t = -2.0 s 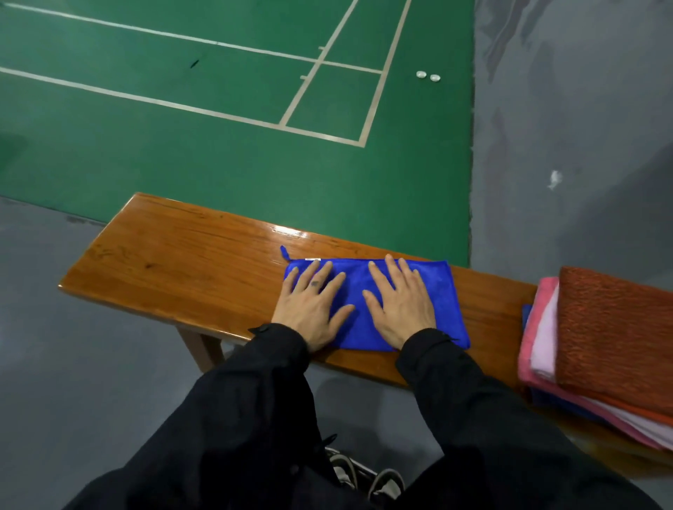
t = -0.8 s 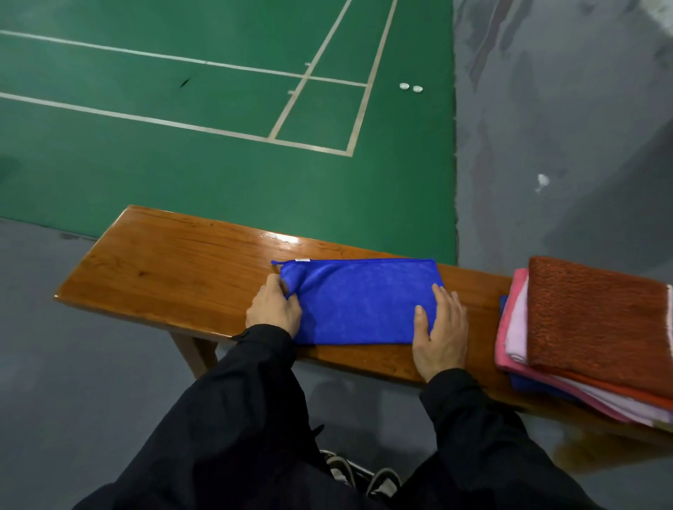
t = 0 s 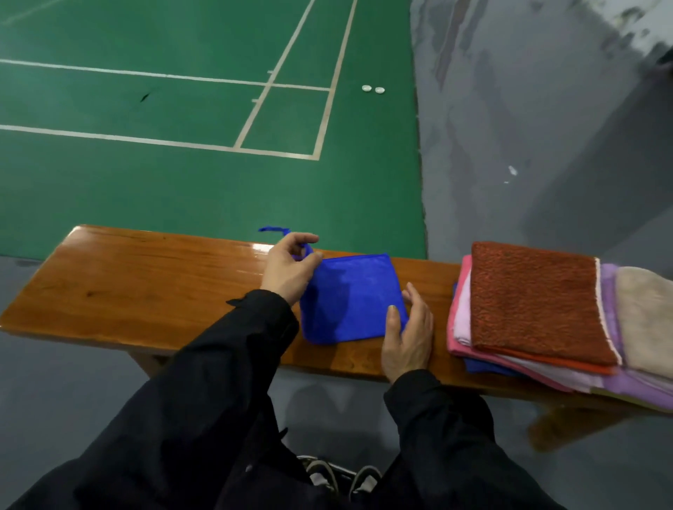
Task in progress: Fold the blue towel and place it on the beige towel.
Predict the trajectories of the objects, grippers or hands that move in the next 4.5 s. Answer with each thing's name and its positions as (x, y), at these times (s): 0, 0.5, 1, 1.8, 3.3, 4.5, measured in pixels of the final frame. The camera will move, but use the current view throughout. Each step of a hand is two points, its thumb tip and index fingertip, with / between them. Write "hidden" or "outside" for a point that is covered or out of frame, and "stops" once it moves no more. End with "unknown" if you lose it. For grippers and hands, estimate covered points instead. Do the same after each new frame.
blue towel: (349, 297) (357, 281) (362, 298) (358, 309) (547, 306) (559, 300)
left hand: (318, 254)/(316, 243) (408, 280)/(402, 261) (355, 297)/(333, 289) (330, 280)/(366, 280) (492, 328)/(490, 302) (460, 314)/(456, 312)
right hand: (393, 305)/(408, 287) (406, 303)/(417, 288) (384, 322)/(389, 293) (374, 315)/(366, 293) (593, 339)/(590, 323) (516, 320)/(516, 308)

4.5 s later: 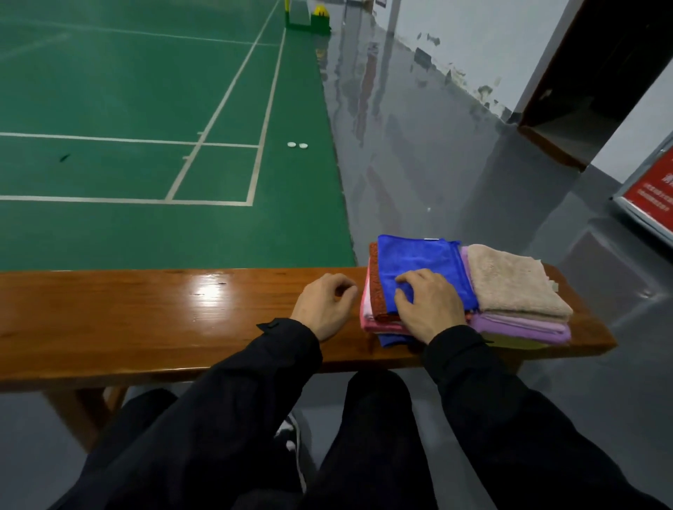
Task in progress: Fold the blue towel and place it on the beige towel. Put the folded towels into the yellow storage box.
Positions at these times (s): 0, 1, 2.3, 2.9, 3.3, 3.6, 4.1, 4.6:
blue towel: (423, 267) (427, 275) (325, 295) (479, 144) outside outside hidden hidden
pile of rust and pink towels: (381, 307) (428, 306) (307, 286) (522, 63) outside outside hidden hidden
left hand: (356, 286)/(355, 288) (412, 284)/(400, 295) (302, 301)/(300, 303) (452, 124)/(438, 163) (660, 51)/(617, 98) outside outside unknown
right hand: (398, 287)/(399, 280) (426, 301)/(424, 305) (343, 287)/(336, 297) (518, 134)/(505, 171) outside outside unknown

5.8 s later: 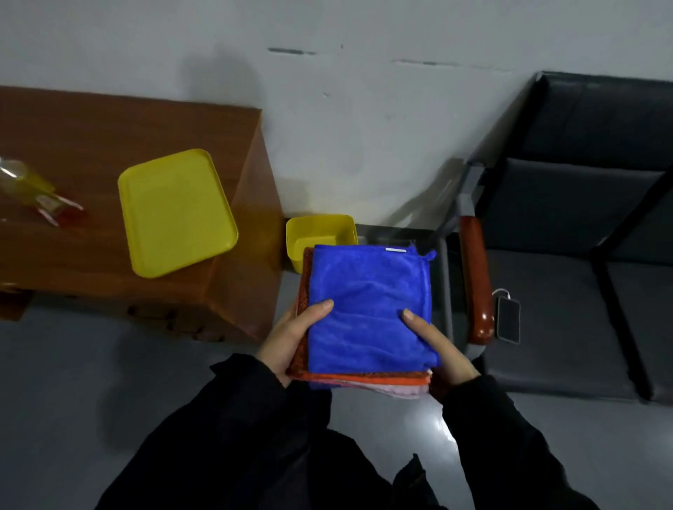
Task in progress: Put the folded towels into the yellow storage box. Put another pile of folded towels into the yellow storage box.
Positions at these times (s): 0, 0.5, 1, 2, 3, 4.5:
blue towel: (370, 309) (343, 200) (317, 228) (307, 243) stops
pile of rust and pink towels: (363, 326) (342, 213) (317, 238) (311, 211) hidden hidden
left hand: (334, 307)/(336, 290) (330, 204)/(321, 210) (304, 232)/(305, 231) (318, 226)/(323, 228) (74, 490)/(110, 469) unknown
right hand: (398, 317)/(384, 307) (354, 205)/(350, 210) (325, 233)/(321, 234) (328, 219)/(325, 218) (74, 441)/(79, 460) unknown

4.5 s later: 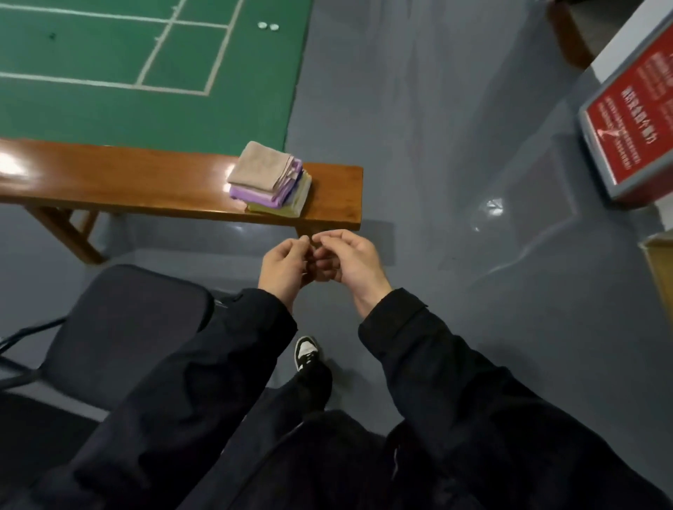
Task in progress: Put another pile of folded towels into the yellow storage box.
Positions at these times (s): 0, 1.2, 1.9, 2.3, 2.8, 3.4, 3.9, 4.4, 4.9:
pile of beige and purple towels: (265, 176) (263, 151) (262, 142) (223, 64) (132, 206) outside hidden hidden hidden
left hand: (306, 240)/(315, 252) (260, 162)/(255, 172) (256, 138)/(262, 165) (206, 51)/(216, 89) (88, 218)/(113, 222) outside unknown
right hand: (320, 239)/(311, 245) (265, 149)/(303, 167) (278, 149)/(284, 167) (245, 55)/(251, 80) (129, 169)/(136, 201) outside unknown

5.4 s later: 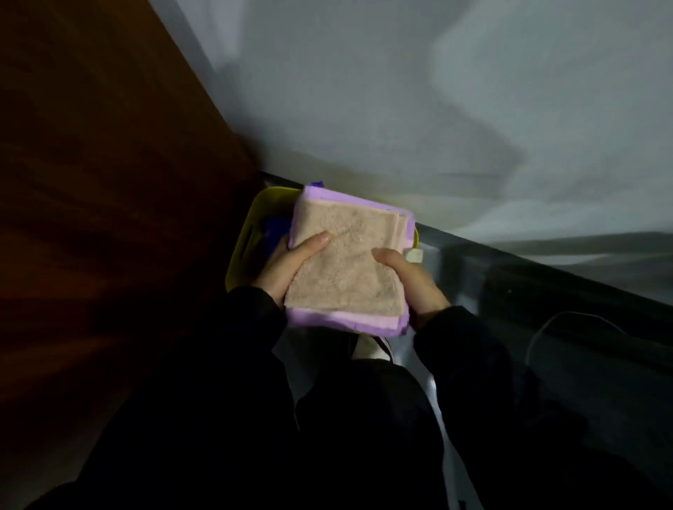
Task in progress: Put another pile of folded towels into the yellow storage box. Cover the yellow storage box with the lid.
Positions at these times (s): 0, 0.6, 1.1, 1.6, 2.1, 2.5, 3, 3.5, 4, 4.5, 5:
pile of beige and purple towels: (348, 260) (358, 267) (360, 265) (361, 273) (331, 325) (331, 325) (331, 325) (331, 325) (331, 325) hidden hidden
yellow box lid: hidden hidden hidden hidden hidden hidden hidden hidden (416, 222) (332, 278) (346, 269)
left hand: (330, 236)/(321, 231) (352, 247)/(349, 245) (316, 274)/(308, 244) (311, 275)/(311, 256) (306, 199)/(325, 195) unknown
right hand: (369, 254)/(367, 256) (369, 258)/(401, 237) (320, 285)/(335, 240) (345, 265)/(350, 241) (324, 208)/(316, 218) unknown

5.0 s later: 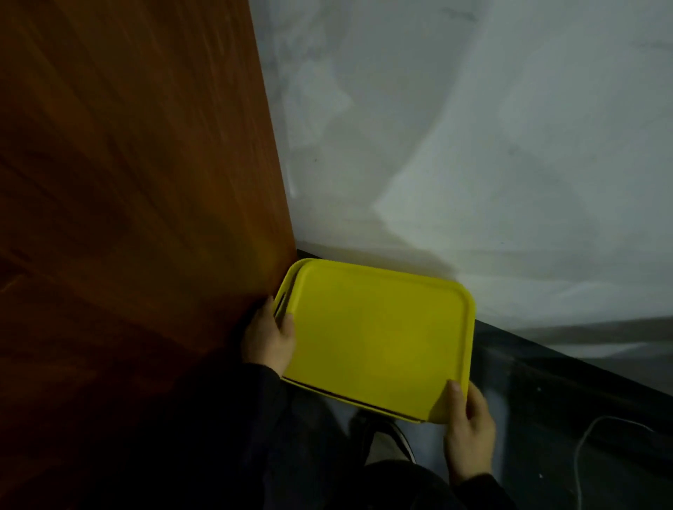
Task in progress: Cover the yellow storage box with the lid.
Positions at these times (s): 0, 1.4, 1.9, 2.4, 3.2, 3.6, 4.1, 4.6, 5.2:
yellow box lid: (376, 340) (369, 345) (368, 345) (363, 342) (362, 348) (354, 349) (357, 345) (361, 346) (368, 351)
left hand: (288, 316)/(271, 300) (283, 311)/(286, 304) (287, 306)/(289, 303) (315, 274)/(311, 268) (310, 275)/(307, 270) (284, 312)/(272, 311) (285, 311)/(272, 305) (363, 363)/(352, 318) (360, 312)/(341, 272)
right hand: (454, 374)/(445, 375) (453, 374)/(458, 366) (454, 369)/(447, 370) (451, 327)/(447, 328) (448, 329)/(443, 327) (450, 364)/(440, 377) (444, 398)/(439, 403) (419, 341)/(444, 311) (415, 295)/(419, 299)

